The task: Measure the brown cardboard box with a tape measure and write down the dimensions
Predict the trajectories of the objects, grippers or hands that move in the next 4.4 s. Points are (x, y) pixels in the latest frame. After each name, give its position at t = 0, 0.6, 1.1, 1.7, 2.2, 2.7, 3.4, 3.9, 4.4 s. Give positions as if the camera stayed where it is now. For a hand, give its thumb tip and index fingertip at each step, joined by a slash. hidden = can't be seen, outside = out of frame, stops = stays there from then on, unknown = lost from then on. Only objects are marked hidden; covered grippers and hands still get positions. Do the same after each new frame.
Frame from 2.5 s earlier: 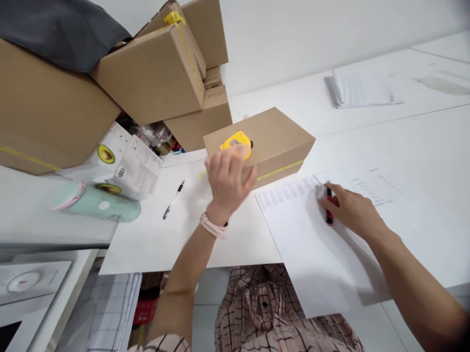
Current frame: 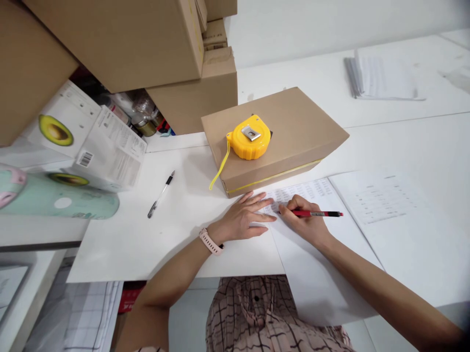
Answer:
red and black pen: (311, 213) (312, 213) (312, 213) (311, 213) (315, 206) (311, 207) (322, 207) (334, 222) (337, 225)
left hand: (265, 229)/(275, 220) (266, 229)/(274, 220) (265, 229)/(275, 220) (265, 229)/(275, 220) (265, 228)/(275, 220) (266, 229)/(274, 220) (265, 228)/(274, 220) (266, 223)/(270, 220) (267, 153)/(259, 121)
right hand: (280, 206)/(293, 215) (281, 206)/(294, 215) (281, 205)/(294, 215) (281, 205)/(294, 214) (285, 203)/(293, 209) (283, 205)/(290, 211) (291, 201)/(296, 207) (341, 210)/(322, 194) (342, 213)/(330, 191)

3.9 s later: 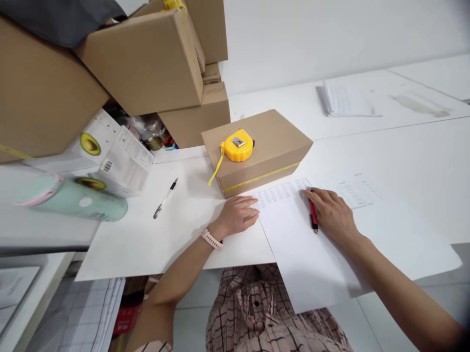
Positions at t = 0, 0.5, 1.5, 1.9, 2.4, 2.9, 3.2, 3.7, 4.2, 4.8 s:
yellow tape measure: (239, 146) (241, 146) (174, 159) (189, 158) (190, 161) (186, 164) (184, 157) (183, 156) (228, 222) (278, 214)
left hand: (257, 217)/(261, 216) (252, 157)/(244, 134) (172, 151)/(173, 150) (188, 150)/(189, 149) (187, 152)/(193, 151) (181, 155)/(187, 156) (178, 146)/(184, 146) (178, 146)/(186, 146) (242, 239)/(241, 195) (287, 208)/(286, 197)
right hand: (320, 205)/(304, 193) (321, 207)/(309, 189) (310, 109)/(319, 107) (279, 123)/(282, 123) (279, 123)/(278, 133) (279, 129)/(278, 135) (282, 132)/(284, 137) (283, 131)/(286, 139) (283, 100)/(283, 112) (235, 122)/(245, 125)

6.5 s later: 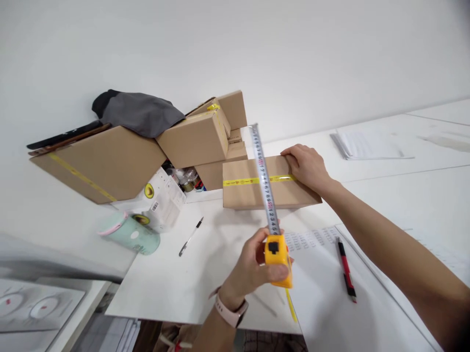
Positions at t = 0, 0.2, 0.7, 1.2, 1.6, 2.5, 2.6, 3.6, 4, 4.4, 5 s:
yellow tape measure: (278, 260) (282, 269) (281, 280) (285, 290) (299, 334) (274, 290) (259, 273) (246, 250) stops
red and black pen: (346, 268) (346, 268) (346, 268) (346, 268) (346, 268) (346, 268) (343, 268) (314, 237) (322, 247) stops
brown cardboard box with yellow tape stripe: (270, 182) (269, 184) (269, 185) (270, 190) (267, 196) stops
left hand: (285, 270)/(278, 234) (294, 278)/(288, 248) (294, 297)/(289, 259) (303, 323)/(290, 272) outside/(305, 313) (288, 314)/(258, 250) (271, 288)/(251, 243) (317, 302)/(305, 273) (319, 303)/(304, 269) stops
right hand: (289, 156)/(282, 157) (290, 159)/(278, 151) (282, 165)/(266, 158) (282, 164)/(275, 156) (293, 202)/(287, 194) (316, 263)/(316, 261) (322, 253)/(331, 253) (296, 239)/(300, 242) (298, 244)/(308, 252) stops

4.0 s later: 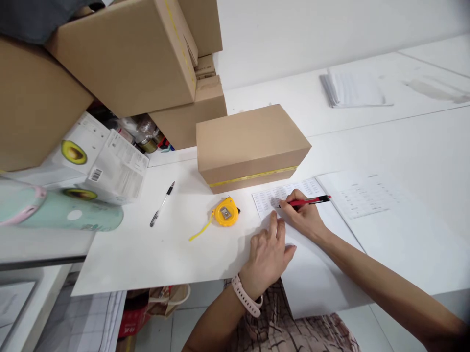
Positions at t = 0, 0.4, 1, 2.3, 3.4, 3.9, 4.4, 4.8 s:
yellow tape measure: (226, 212) (226, 212) (226, 212) (226, 212) (226, 212) (226, 212) (229, 211) (272, 259)
red and black pen: (305, 201) (301, 202) (302, 201) (304, 201) (305, 200) (323, 218) (339, 236) (339, 236)
left hand: (293, 246)/(281, 221) (292, 247)/(281, 221) (291, 247)/(281, 221) (291, 246)/(281, 221) (291, 246)/(282, 221) (288, 243)/(284, 225) (238, 221)/(228, 201) (287, 281)/(281, 244)
right hand: (279, 201)/(289, 207) (276, 202)/(286, 208) (277, 202)/(287, 208) (279, 201)/(289, 207) (281, 200)/(291, 206) (324, 210)/(307, 200) (321, 225)/(307, 217) (305, 240)/(288, 241)

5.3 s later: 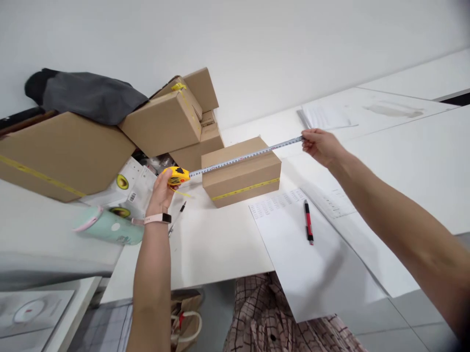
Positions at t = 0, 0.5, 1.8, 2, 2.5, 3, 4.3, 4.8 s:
yellow tape measure: (177, 176) (189, 172) (249, 245) (265, 220) (272, 208) (213, 221) (270, 216) (272, 219)
brown cardboard box with yellow tape stripe: (241, 171) (241, 171) (241, 171) (241, 171) (241, 171) (241, 171) (243, 154) (243, 156)
left hand: (174, 169)/(175, 171) (184, 165)/(185, 167) (250, 240)/(253, 221) (256, 211)/(264, 203) (266, 189)/(270, 193) (219, 215)/(208, 207) (279, 210)/(273, 203) (284, 218)/(274, 208)
right hand: (299, 135)/(306, 135) (262, 148)/(265, 149) (241, 138)/(242, 145) (229, 142)/(232, 150) (229, 146)/(235, 152) (271, 122)/(266, 135) (260, 126)/(247, 122) (254, 130)/(240, 130)

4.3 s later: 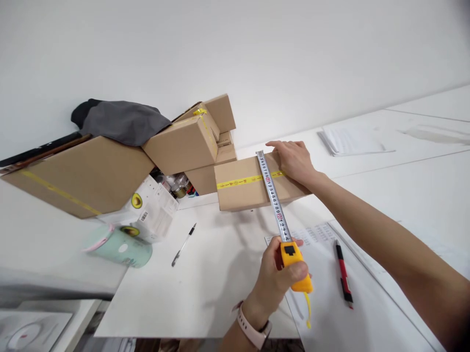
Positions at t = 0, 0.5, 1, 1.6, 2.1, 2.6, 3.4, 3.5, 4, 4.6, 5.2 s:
yellow tape measure: (295, 266) (297, 267) (298, 279) (301, 326) (304, 324) (273, 277) (265, 269) stops
red and black pen: (343, 273) (343, 273) (343, 273) (343, 273) (343, 273) (346, 274) (327, 243) (324, 244) stops
brown cardboard box with yellow tape stripe: (261, 180) (260, 180) (261, 185) (256, 199) (260, 198) stops
left hand: (310, 266)/(299, 247) (315, 273)/(299, 252) (318, 296)/(299, 259) outside/(306, 305) outside/(283, 269) (278, 291)/(266, 249) (346, 326)/(315, 268) (350, 323)/(316, 266) (341, 311)/(315, 265) (335, 304)/(314, 264) (335, 304)/(314, 265)
right hand: (281, 152)/(267, 146) (275, 155)/(259, 154) (272, 156)/(266, 151) (293, 200)/(286, 192) (317, 246)/(299, 245) (334, 255)/(333, 246) (301, 230)/(304, 238) (296, 233)/(300, 236) (298, 236)/(309, 246) stops

